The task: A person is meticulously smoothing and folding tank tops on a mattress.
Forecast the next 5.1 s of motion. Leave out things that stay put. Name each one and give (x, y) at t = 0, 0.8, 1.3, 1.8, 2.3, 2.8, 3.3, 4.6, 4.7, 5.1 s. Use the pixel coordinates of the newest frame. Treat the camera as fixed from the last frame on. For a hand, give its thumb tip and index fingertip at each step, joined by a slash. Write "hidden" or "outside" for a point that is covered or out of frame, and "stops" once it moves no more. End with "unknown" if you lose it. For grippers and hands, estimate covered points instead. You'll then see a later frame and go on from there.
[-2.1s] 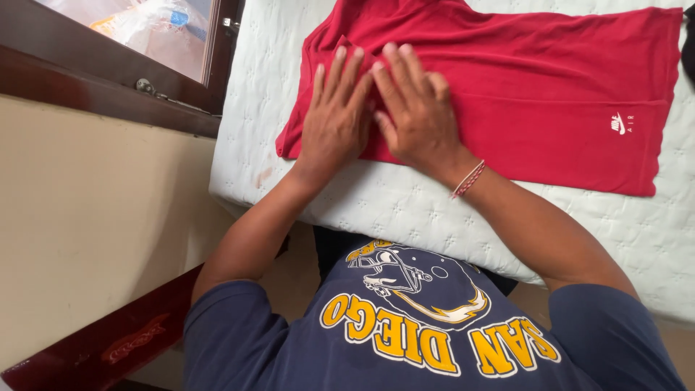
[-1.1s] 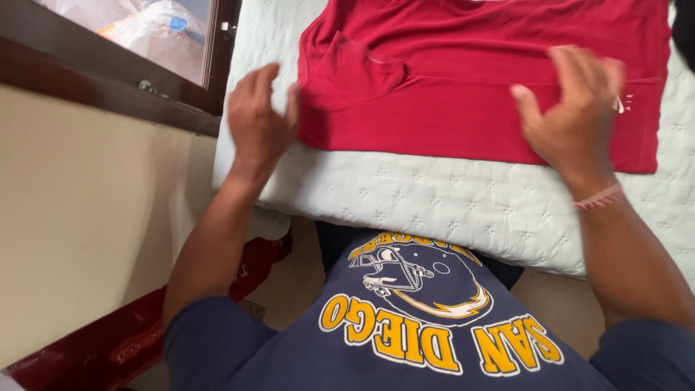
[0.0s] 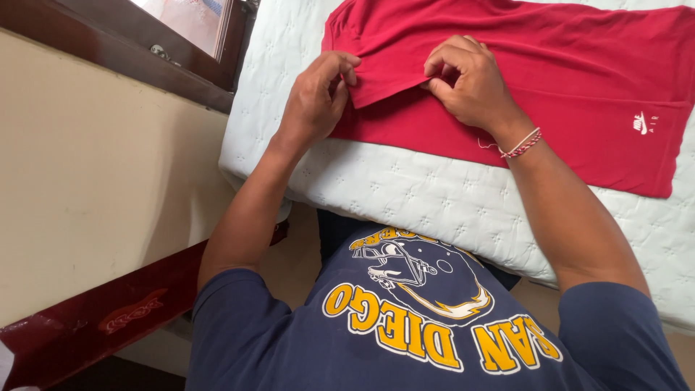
red T-shirt: (510, 87) (507, 84) (507, 84) (507, 84) (508, 81) (503, 116) (506, 129) (507, 139) (505, 122) (503, 122)
left hand: (336, 83)/(347, 84) (383, 114)/(380, 72) (383, 115)/(383, 69) (381, 108)/(369, 55) (316, 120)/(327, 116) (298, 141)/(308, 145) (397, 1)/outside outside stops
right hand: (434, 82)/(433, 78) (382, 143)/(386, 82) (564, 132)/(600, 79) (567, 144)/(610, 90) (643, 181)/(651, 183) (641, 225)/(634, 228) (560, 82)/(576, 63) (485, 47)/(497, 16) (569, 41)/(590, 14) (685, 69)/(691, 70)

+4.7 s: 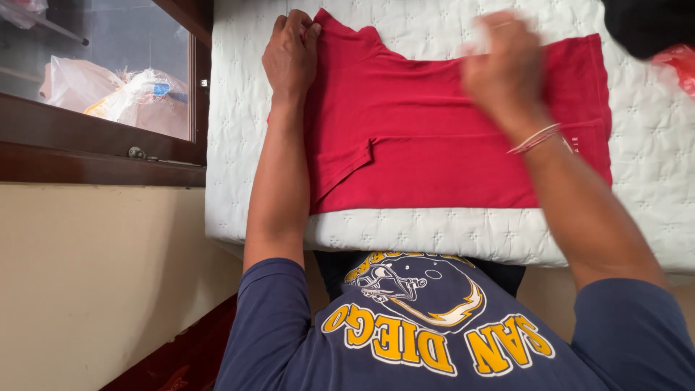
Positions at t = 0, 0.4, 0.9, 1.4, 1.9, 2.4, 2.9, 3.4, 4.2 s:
red T-shirt: (440, 130) (444, 128) (444, 126) (448, 127) (425, 119) (440, 122) stops
left hand: (311, 27)/(308, 29) (308, 24)/(306, 28) (297, 17)/(296, 22) (325, 23)/(317, 13) (309, 39)/(313, 40) (392, 49)/(390, 35) (385, 39)/(374, 47) (386, 42)/(385, 34) (354, 103)/(354, 51)
right hand: (469, 48)/(476, 24) (590, 38)/(594, 38) (607, 28)/(619, 35) (608, 23)/(626, 26) (582, 22)/(597, 37) (590, 25)/(603, 35) (612, 30)/(608, 33) (592, 30)/(608, 34) (524, 91)/(566, 46)

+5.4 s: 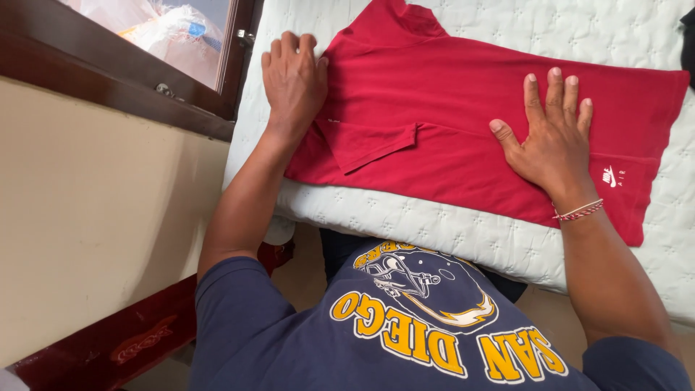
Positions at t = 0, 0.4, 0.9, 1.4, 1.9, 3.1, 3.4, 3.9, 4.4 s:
red T-shirt: (478, 125) (487, 126) (491, 128) (500, 129) (488, 154) (501, 148) (494, 150) (525, 127) (525, 127)
left hand: (326, 55)/(316, 50) (407, 77)/(410, 30) (404, 3)/outside (378, 16)/(386, 9) (370, 139)/(371, 145) (337, 81)/(325, 82) (336, 74)/(326, 76) (410, 126)/(410, 85) (374, 108)/(369, 59)
right hand: (495, 123)/(533, 76) (508, 122)/(532, 74) (652, 94)/(649, 65) (679, 125)/(679, 122) (643, 192)/(640, 182) (641, 146)/(648, 142) (649, 145)/(656, 144) (504, 139)/(537, 92) (552, 145)/(606, 111)

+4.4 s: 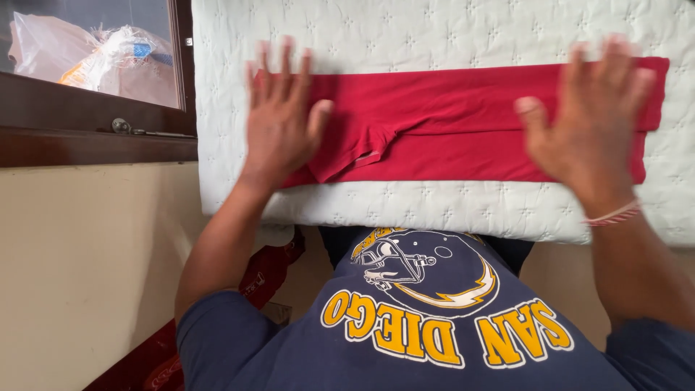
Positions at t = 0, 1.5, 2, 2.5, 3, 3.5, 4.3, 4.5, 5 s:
red T-shirt: (454, 125) (454, 125) (454, 125) (420, 133) (415, 124) (439, 120) (457, 120) (466, 118) (449, 67)
left hand: (329, 102)/(309, 51) (377, 131)/(380, 89) (314, 134)/(312, 109) (330, 182)/(328, 158) (321, 179)/(313, 175) (332, 162)/(320, 153) (297, 74)/(280, 31) (285, 81)/(269, 71) (254, 39)/(244, 43)
right hand: (525, 101)/(579, 49) (425, 148)/(436, 94) (572, 117)/(621, 78) (374, 156)/(374, 145) (376, 155)/(379, 148) (366, 161)/(375, 141) (681, 55)/outside (647, 61)/(649, 34) outside

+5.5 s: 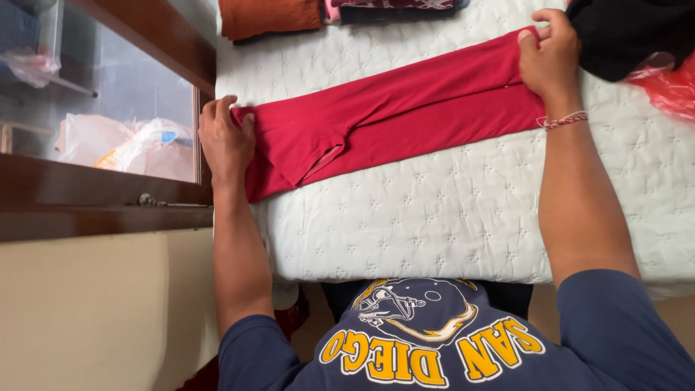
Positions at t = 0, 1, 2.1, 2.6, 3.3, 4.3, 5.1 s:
red T-shirt: (391, 114) (394, 117) (394, 117) (394, 117) (394, 117) (374, 120) (331, 129)
left hand: (246, 115)/(235, 99) (301, 117)/(279, 91) (324, 130)/(299, 97) (283, 130)/(258, 105) (316, 139)/(288, 110) (459, 131)/(449, 85) (364, 43)/(432, 62)
right hand: (529, 33)/(533, 18) (454, 77)/(487, 33) (434, 101)/(445, 59) (446, 101)/(480, 56) (451, 98)/(469, 52) (504, 59)/(531, 60) (389, 76)/(399, 52)

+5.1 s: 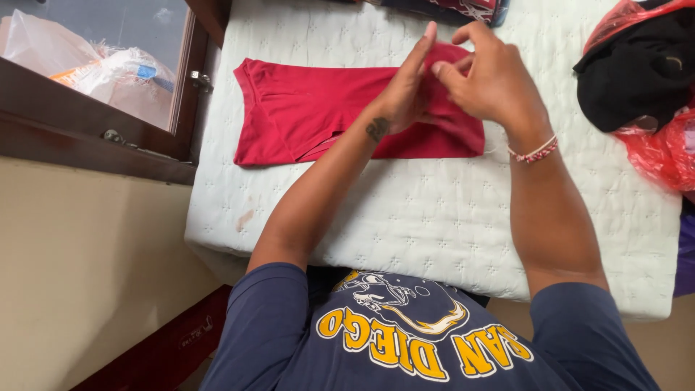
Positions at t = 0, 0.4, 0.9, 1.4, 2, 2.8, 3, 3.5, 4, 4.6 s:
red T-shirt: (353, 109) (345, 109) (336, 110) (349, 112) (347, 110) (347, 110) (347, 110) (343, 105) (308, 91) (305, 108)
left hand: (428, 27)/(478, 67) (431, 62)/(415, 78) (413, 65)/(405, 73) (436, 76)/(438, 51) (454, 125)/(456, 77) (438, 160)/(426, 73) (430, 155)/(406, 71) (404, 105)/(389, 75) (271, 73)/(264, 82) (257, 93)/(236, 98)
right hand: (438, 69)/(452, 48) (414, 152)/(428, 121) (426, 146)/(424, 148) (430, 133)/(442, 104) (468, 121)/(497, 92) (436, 115)/(462, 73) (458, 106)/(492, 78) (455, 115)/(467, 121) (271, 138)/(270, 116) (332, 121)/(353, 119)

